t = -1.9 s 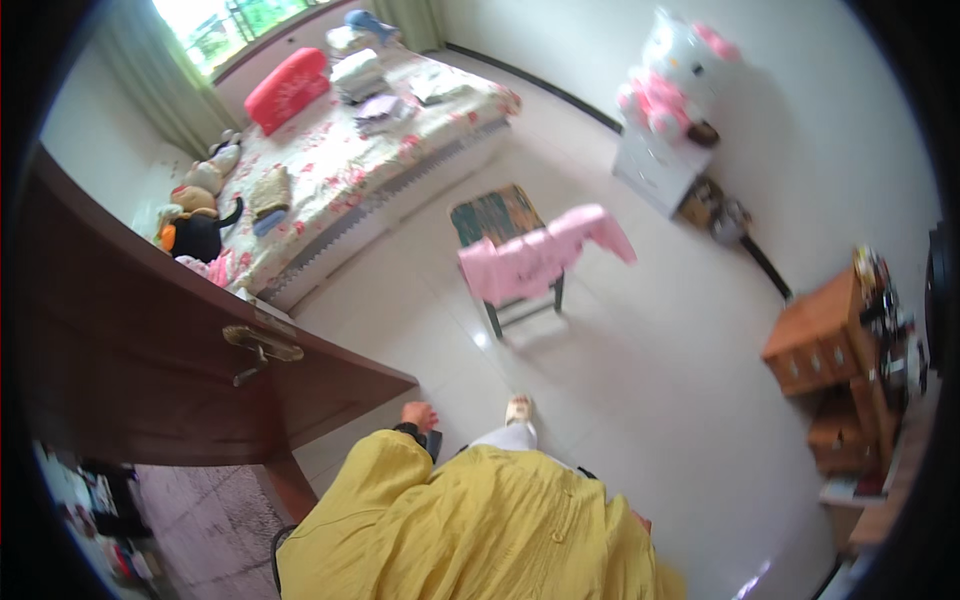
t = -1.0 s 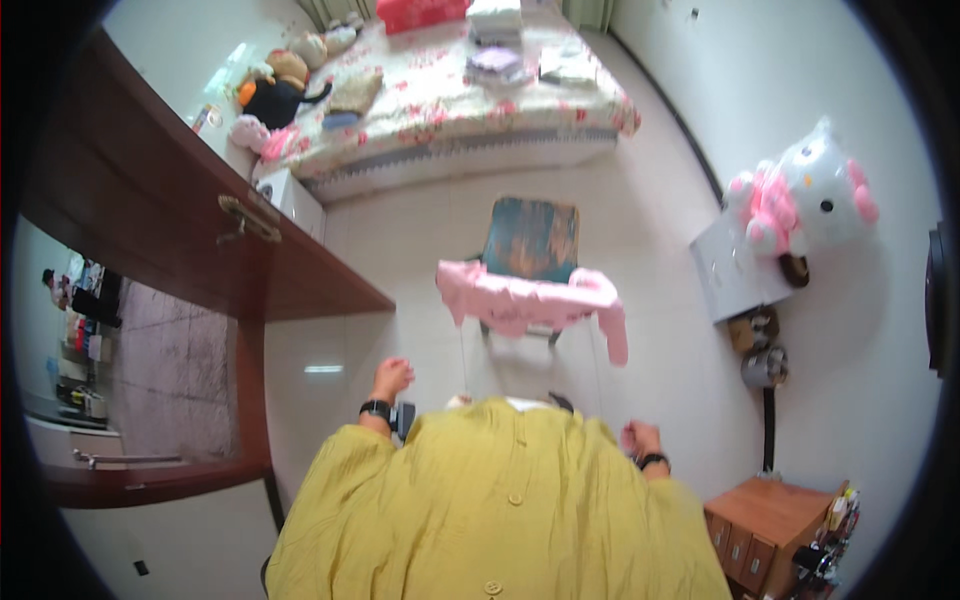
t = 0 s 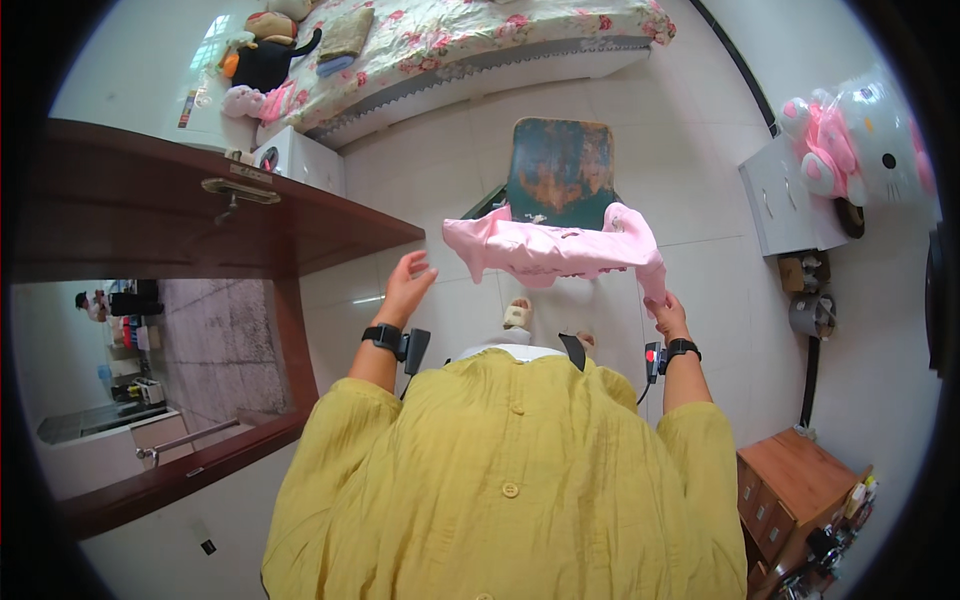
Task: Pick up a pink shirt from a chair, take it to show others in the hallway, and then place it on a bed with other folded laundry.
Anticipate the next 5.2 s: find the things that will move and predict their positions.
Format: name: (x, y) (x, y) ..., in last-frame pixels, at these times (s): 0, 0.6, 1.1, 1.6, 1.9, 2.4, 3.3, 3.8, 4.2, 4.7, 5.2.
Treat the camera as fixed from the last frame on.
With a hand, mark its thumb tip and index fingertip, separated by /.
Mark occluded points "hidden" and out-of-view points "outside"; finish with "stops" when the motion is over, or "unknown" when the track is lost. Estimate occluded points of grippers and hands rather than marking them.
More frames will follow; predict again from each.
pink floral shirt: (558, 249) (566, 265) (393, 295) (305, 435) (297, 450) (259, 472) (325, 484) (325, 508) (305, 506) (284, 499) (286, 486)
left hand: (435, 269)/(427, 252) (428, 251)/(429, 248) (208, 453)/(212, 439) (228, 579)/(228, 586) (235, 586)/(235, 594) outside (273, 573)/(266, 567) outside/(258, 599) outside outside outside/(268, 598)
right hand: (645, 295)/(661, 289) (686, 301)/(681, 298) (568, 361)/(560, 342) (283, 522)/(290, 512) (273, 512)/(277, 503) (285, 564)/(281, 553) (267, 580)/(258, 577) (268, 567)/(248, 554) (277, 567)/(264, 559) (249, 573)/(235, 566) (236, 572)/(227, 565)

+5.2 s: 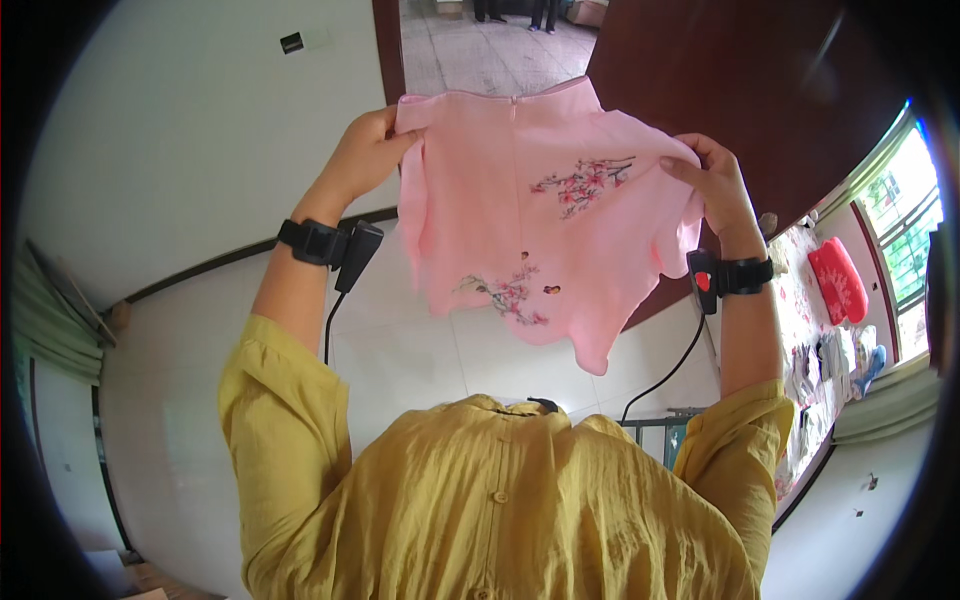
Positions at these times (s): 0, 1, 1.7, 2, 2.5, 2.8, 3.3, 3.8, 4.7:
pink floral shirt: (537, 217) (542, 208) (524, 217) (519, 221) (515, 224) (519, 201) (525, 207) (522, 221) (524, 226)
left hand: (423, 133)/(421, 125) (432, 165)/(426, 152) (394, 150)/(394, 147) (388, 145)/(402, 140) (393, 138)/(410, 135) (411, 125)/(428, 121) (411, 129)/(426, 130) (421, 151)/(429, 142) (413, 152)/(416, 149)
right hand: (663, 159)/(666, 144) (688, 156)/(685, 146) (675, 184)/(681, 181) (661, 199)/(671, 200) (677, 174)/(666, 159) (674, 156)/(661, 145) (666, 170)/(660, 159) (674, 178)/(666, 175) (658, 201)/(666, 202)

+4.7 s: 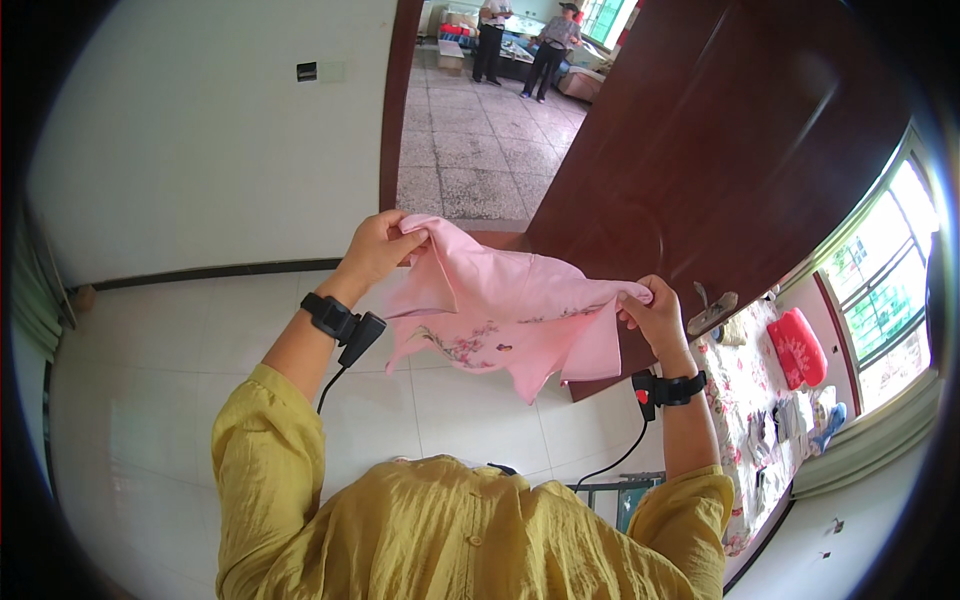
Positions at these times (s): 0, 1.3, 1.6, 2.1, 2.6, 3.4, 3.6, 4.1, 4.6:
pink floral shirt: (510, 306) (511, 292) (517, 297) (508, 298) (530, 331) (533, 351) (527, 346) (490, 311) (494, 279)
left hand: (423, 230)/(424, 225) (411, 195)/(418, 194) (414, 206)/(424, 201) (426, 205)/(430, 211) (452, 331)/(451, 319) (507, 348)/(517, 331) (516, 341)/(521, 331) (477, 206)/(495, 207) (439, 211)/(442, 187)
right hand: (623, 291)/(630, 292) (655, 261)/(655, 249) (654, 264)/(651, 253) (646, 263)/(641, 256) (631, 277)/(624, 270) (611, 282)/(605, 274) (601, 276)/(594, 267) (509, 312)/(522, 270) (564, 220)/(560, 227)

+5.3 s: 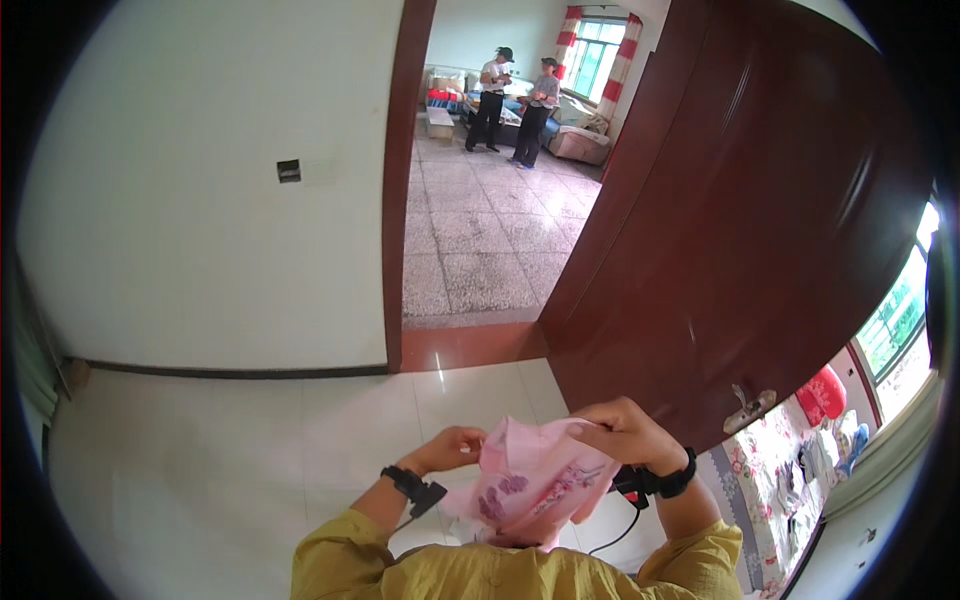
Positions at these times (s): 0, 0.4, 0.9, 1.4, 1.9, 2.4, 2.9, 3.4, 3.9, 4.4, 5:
pink floral shirt: (537, 480) (563, 324) (525, 214) (525, 164) (528, 138) (518, 111) (525, 96) (520, 88) (512, 76) stops
left hand: (486, 460)/(495, 435) (541, 339)/(548, 330) (501, 213)/(500, 214) (507, 171)/(509, 173) (511, 137)/(510, 139) (508, 108)/(508, 113) (516, 92)/(516, 94) (512, 84)/(512, 87) (506, 72)/(505, 74) (506, 63)/(504, 64) (494, 64)/(492, 65)
right hand: (577, 424)/(573, 427) (587, 285)/(583, 293) (554, 196)/(556, 203) (546, 150)/(543, 156) (545, 130)/(544, 134) (532, 108)/(532, 110) (536, 95)/(536, 97) (529, 88)/(529, 90) (521, 77)/(521, 79) (518, 67)/(517, 69) (515, 66)/(514, 67)

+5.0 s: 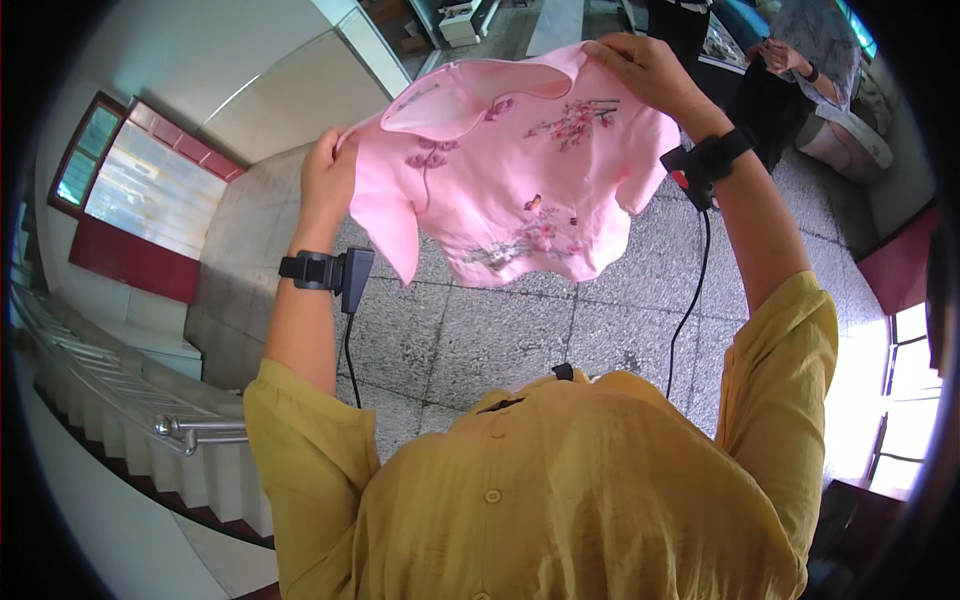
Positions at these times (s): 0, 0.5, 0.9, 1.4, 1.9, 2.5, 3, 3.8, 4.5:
pink floral shirt: (507, 172) (489, 155) (486, 197) (500, 194) (517, 183) (518, 184) (537, 155) (534, 214) (558, 331)
left hand: (355, 134)/(356, 133) (339, 109)/(342, 115) (332, 125)/(348, 139) (386, 181)/(396, 178) (432, 141)/(440, 137) (390, 117)/(412, 118) (407, 108)/(420, 119) (435, 198)/(435, 196) (484, 352)/(485, 350)
right hand: (592, 50)/(593, 48) (603, 40)/(610, 45) (592, 54)/(606, 67) (589, 60)/(607, 76) (603, 75)/(599, 92) (608, 73)/(608, 94) (629, 89)/(627, 86) (614, 127)/(615, 136) (621, 293)/(614, 288)

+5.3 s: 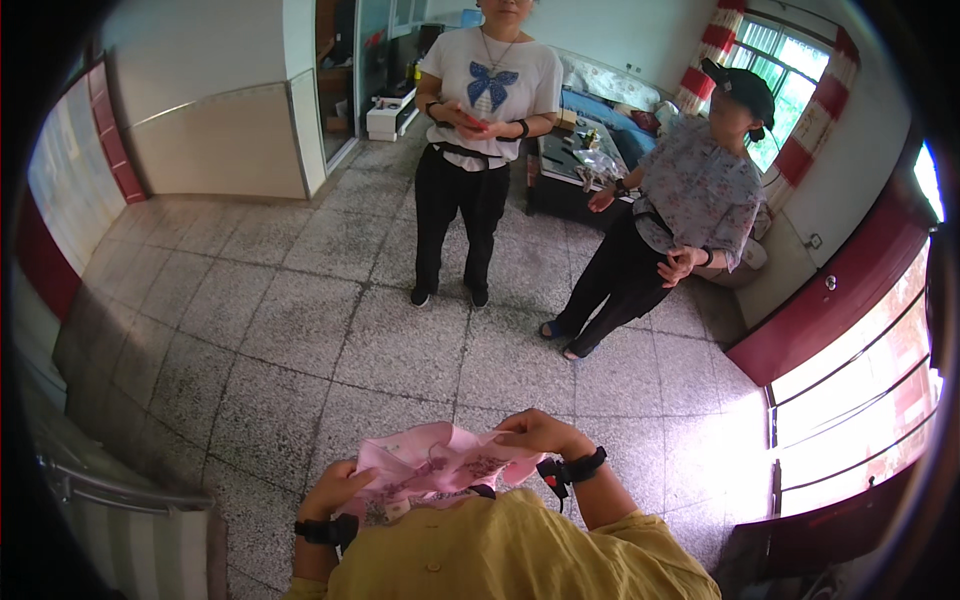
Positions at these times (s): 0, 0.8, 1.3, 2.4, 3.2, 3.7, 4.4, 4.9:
pink floral shirt: (438, 468) (421, 457) (428, 467) (439, 472) (443, 465) (382, 486) (401, 485) (396, 476)
left hand: (375, 470)/(376, 471) (361, 466)/(359, 469) (368, 475)/(367, 477) (379, 485)/(376, 483) (376, 483)/(373, 488) (375, 485)/(372, 486) (375, 488)/(372, 493) (375, 478)/(369, 480)
right hand: (499, 436)/(495, 436) (483, 432)/(478, 430) (490, 439)/(485, 439) (498, 444)/(493, 442) (500, 423)/(495, 415) outside outside outside

